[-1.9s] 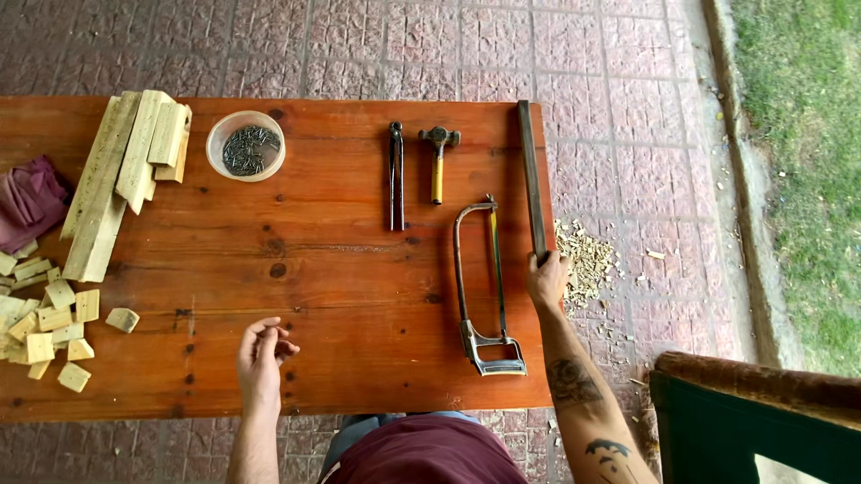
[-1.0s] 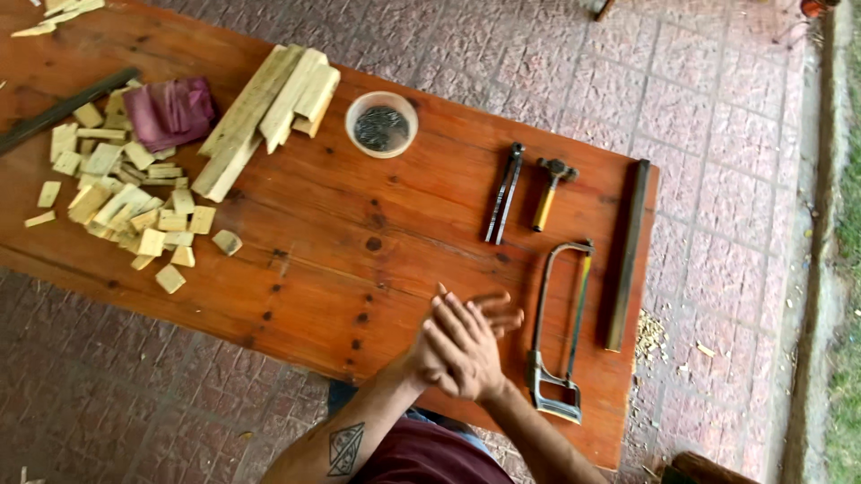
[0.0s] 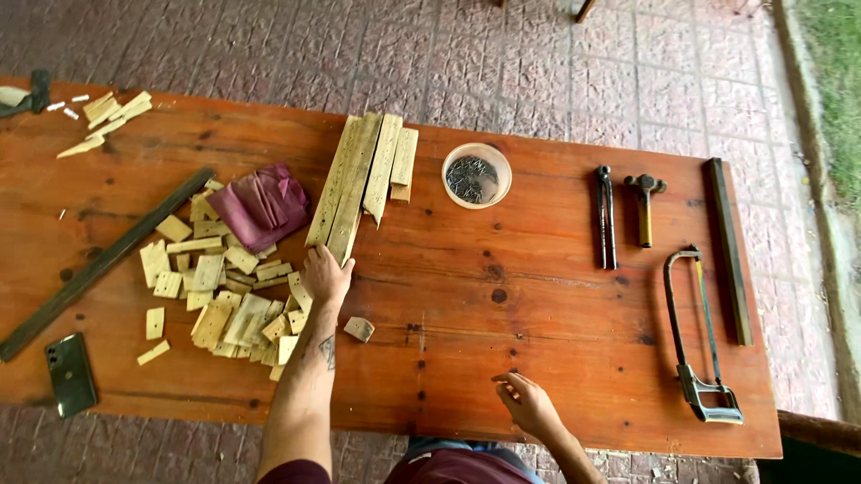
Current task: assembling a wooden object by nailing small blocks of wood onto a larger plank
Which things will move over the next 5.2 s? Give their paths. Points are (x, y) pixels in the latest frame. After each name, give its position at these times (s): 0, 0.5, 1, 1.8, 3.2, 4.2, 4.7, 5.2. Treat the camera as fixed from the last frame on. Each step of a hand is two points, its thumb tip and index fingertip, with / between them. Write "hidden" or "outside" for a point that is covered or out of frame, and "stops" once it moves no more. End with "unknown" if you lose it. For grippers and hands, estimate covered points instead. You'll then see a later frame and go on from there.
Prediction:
long wooden plank: (352, 191) (358, 211) (514, 345) (530, 374) (515, 362) stops
bunch of small wooden blocks: (276, 328) (276, 328) (276, 328) (276, 328) (286, 324) (328, 332) stops
left hand: (353, 258)/(321, 249) (350, 296)/(335, 287) (442, 418)/(442, 389) (450, 396)/(450, 364) (266, 326)/(231, 314) (225, 335)/(185, 330) (325, 342)/(318, 328) (337, 332)/(335, 318)
right hand: (498, 387)/(491, 383) (488, 396)/(482, 393) (549, 333)/(540, 316) (568, 385)/(556, 397) (479, 359)/(490, 338) (478, 355)/(489, 344) (476, 354)/(493, 343) (476, 357)/(491, 335)

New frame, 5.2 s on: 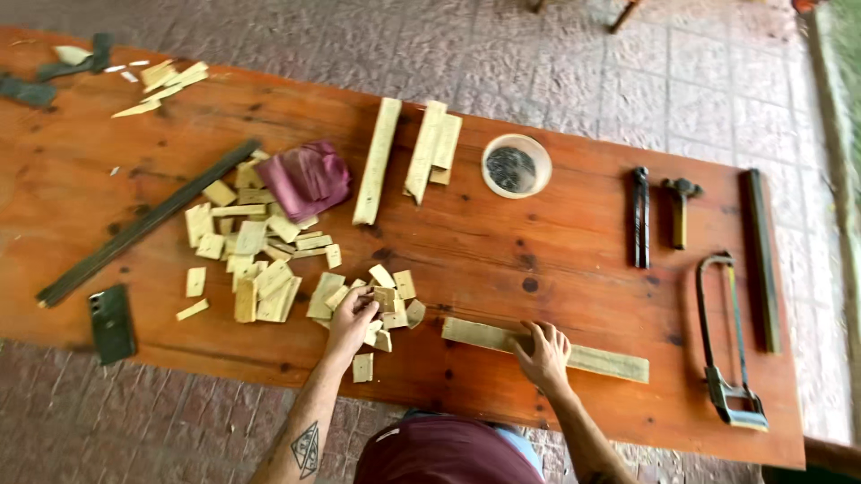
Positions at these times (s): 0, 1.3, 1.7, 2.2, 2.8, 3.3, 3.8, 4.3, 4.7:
small square wooden block: (383, 298) (641, 373) stops
round plastic tub of nails: (517, 165) (517, 165) (517, 165) (525, 169) (541, 264) stops
hacksaw: (727, 342) (727, 342) (727, 342) (727, 342) (727, 342) (727, 342) (727, 342) (726, 336) (727, 278)
left hand: (378, 305)/(376, 292) (624, 387)/(621, 375) (587, 347)/(585, 340) (543, 233)/(544, 203) (533, 274)/(543, 268) (544, 273)/(543, 269) (543, 275)/(545, 271) (558, 271)/(560, 266) (531, 305)/(527, 303)
right hand: (510, 343)/(524, 324) (648, 388)/(650, 355) (645, 385)/(641, 358) (662, 390)/(668, 369) (657, 417)/(682, 394) (657, 416)/(681, 394) (660, 421)/(681, 396) (714, 417)/(731, 404) (720, 345)/(727, 335)

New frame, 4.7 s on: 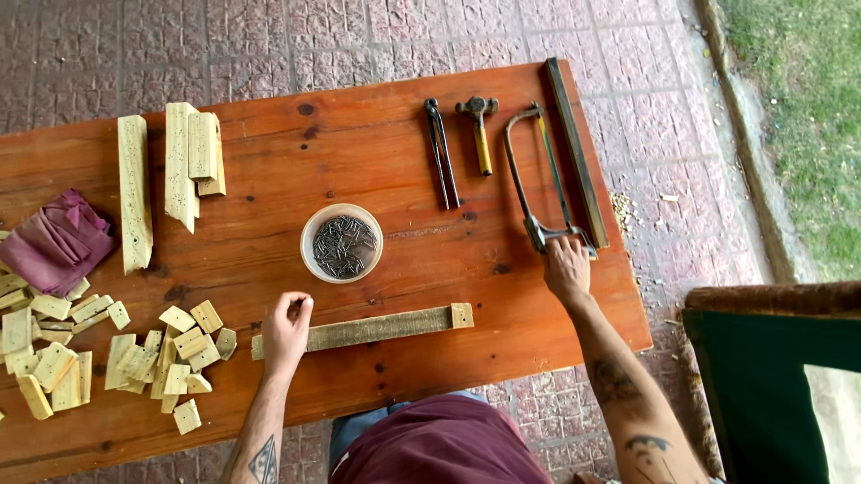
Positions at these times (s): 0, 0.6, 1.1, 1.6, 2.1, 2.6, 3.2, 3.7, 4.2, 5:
hacksaw: (545, 184) (539, 141) stops
yellow-handled hammer: (480, 130) (480, 130) (487, 159) (508, 303) (514, 327) (514, 327) (515, 327) (521, 329) (496, 341) (498, 339)
left hand: (311, 299)/(309, 297) (331, 319)/(326, 320) (343, 342)/(340, 339) (432, 325)/(429, 321) (463, 312)/(462, 308) (465, 314)/(465, 309) (465, 316)/(466, 312) (465, 317)/(464, 313) (462, 313)/(461, 311) (464, 324)/(459, 298)
right hand: (544, 256)/(547, 245) (496, 165)/(491, 153) (487, 201)/(494, 164) (520, 348)/(517, 306) (518, 369)/(519, 327) (519, 371)/(521, 329) (514, 365)/(522, 331) (516, 331)/(527, 347) (497, 344)/(500, 363) (498, 342)/(502, 361)

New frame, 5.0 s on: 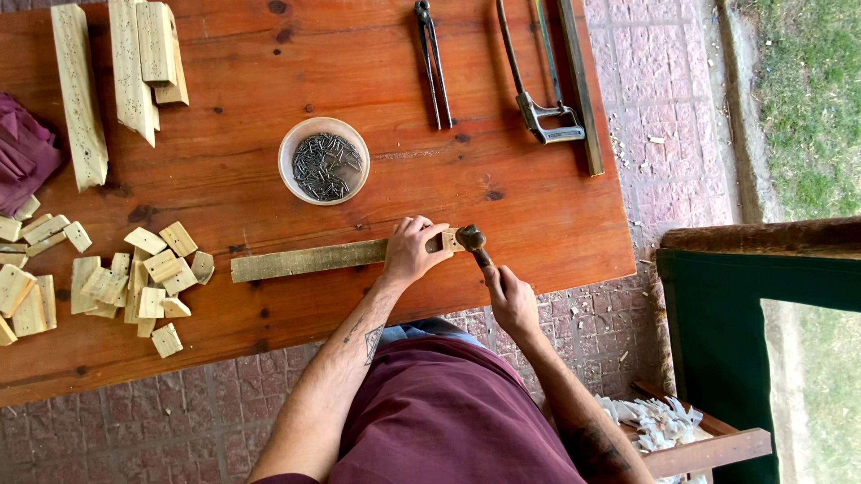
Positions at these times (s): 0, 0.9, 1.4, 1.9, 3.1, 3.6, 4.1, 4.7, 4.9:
thin wooden strip: hidden (135, 285) (135, 285) (135, 285) (135, 285) (135, 285) (109, 286) (279, 271) (344, 279)
yellow-handled hammer: (486, 265) (492, 260) (480, 272) (500, 262) (506, 243) (497, 246) stops
left hand: (450, 253)/(447, 228) (449, 257)/(446, 228) (448, 259)/(445, 229) (452, 258)/(448, 228) (224, 284)/(221, 272) (155, 334)/(127, 331) (88, 317)/(97, 309) (265, 258)/(264, 257) (335, 262)/(331, 260)
right hand: (486, 268)/(488, 287) (491, 264)/(499, 281) (483, 279)/(484, 293) (497, 273)/(503, 284) (502, 261)/(511, 256) (485, 250)/(495, 239) (363, 254)/(366, 240) (307, 304)/(303, 297) (345, 296)/(342, 300)

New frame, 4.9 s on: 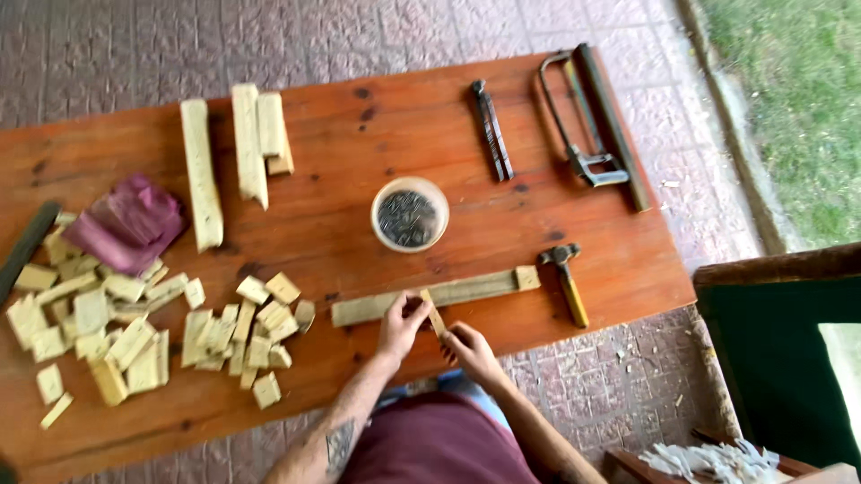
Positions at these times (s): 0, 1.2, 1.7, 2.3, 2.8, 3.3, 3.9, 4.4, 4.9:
thin wooden strip: (435, 317) (506, 284) stops
left hand: (433, 300)/(427, 299) (512, 300)/(505, 269) (413, 232)/(416, 221) (409, 232)/(408, 231) (446, 247)/(456, 244) (468, 259)/(472, 255) (517, 281)/(520, 277) stops
right hand: (442, 332)/(438, 337) (515, 301)/(509, 304) (526, 306)/(520, 309) (517, 293)/(516, 300) (514, 291)/(525, 295) (519, 298)/(516, 301) stops

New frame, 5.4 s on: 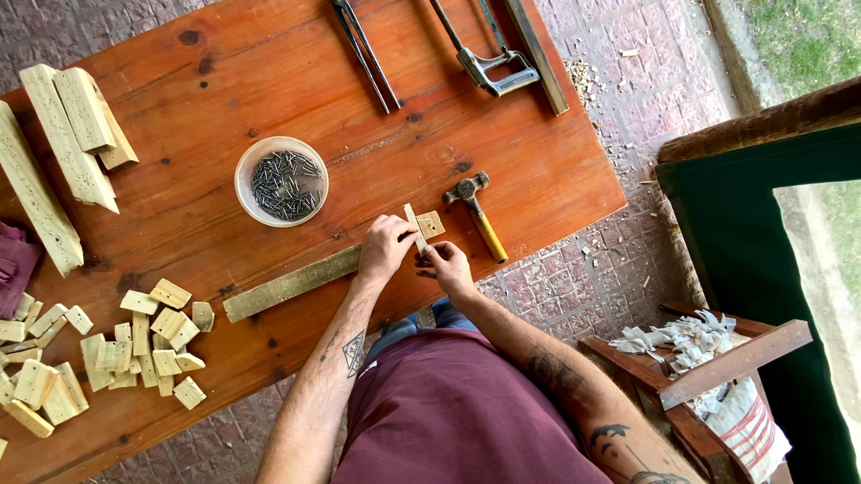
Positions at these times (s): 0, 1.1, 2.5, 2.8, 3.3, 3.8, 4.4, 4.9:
yellow-handled hammer: (479, 212) (491, 208) (456, 245) (446, 249) (449, 225) (467, 251) (499, 227) (484, 215)
left hand: (417, 235)/(417, 231) (418, 235)/(416, 232) (426, 249)/(405, 197) (425, 252)/(407, 201) (425, 258)/(407, 205) (434, 263)/(409, 193) (368, 243)/(363, 236) (270, 345)/(268, 349)
right hand: (424, 245)/(424, 247) (482, 217)/(496, 215) (449, 252)/(463, 261) (440, 256)/(455, 262) (442, 244)/(454, 248) (457, 258)/(467, 260) (488, 237)/(502, 225) (478, 225)/(490, 209)

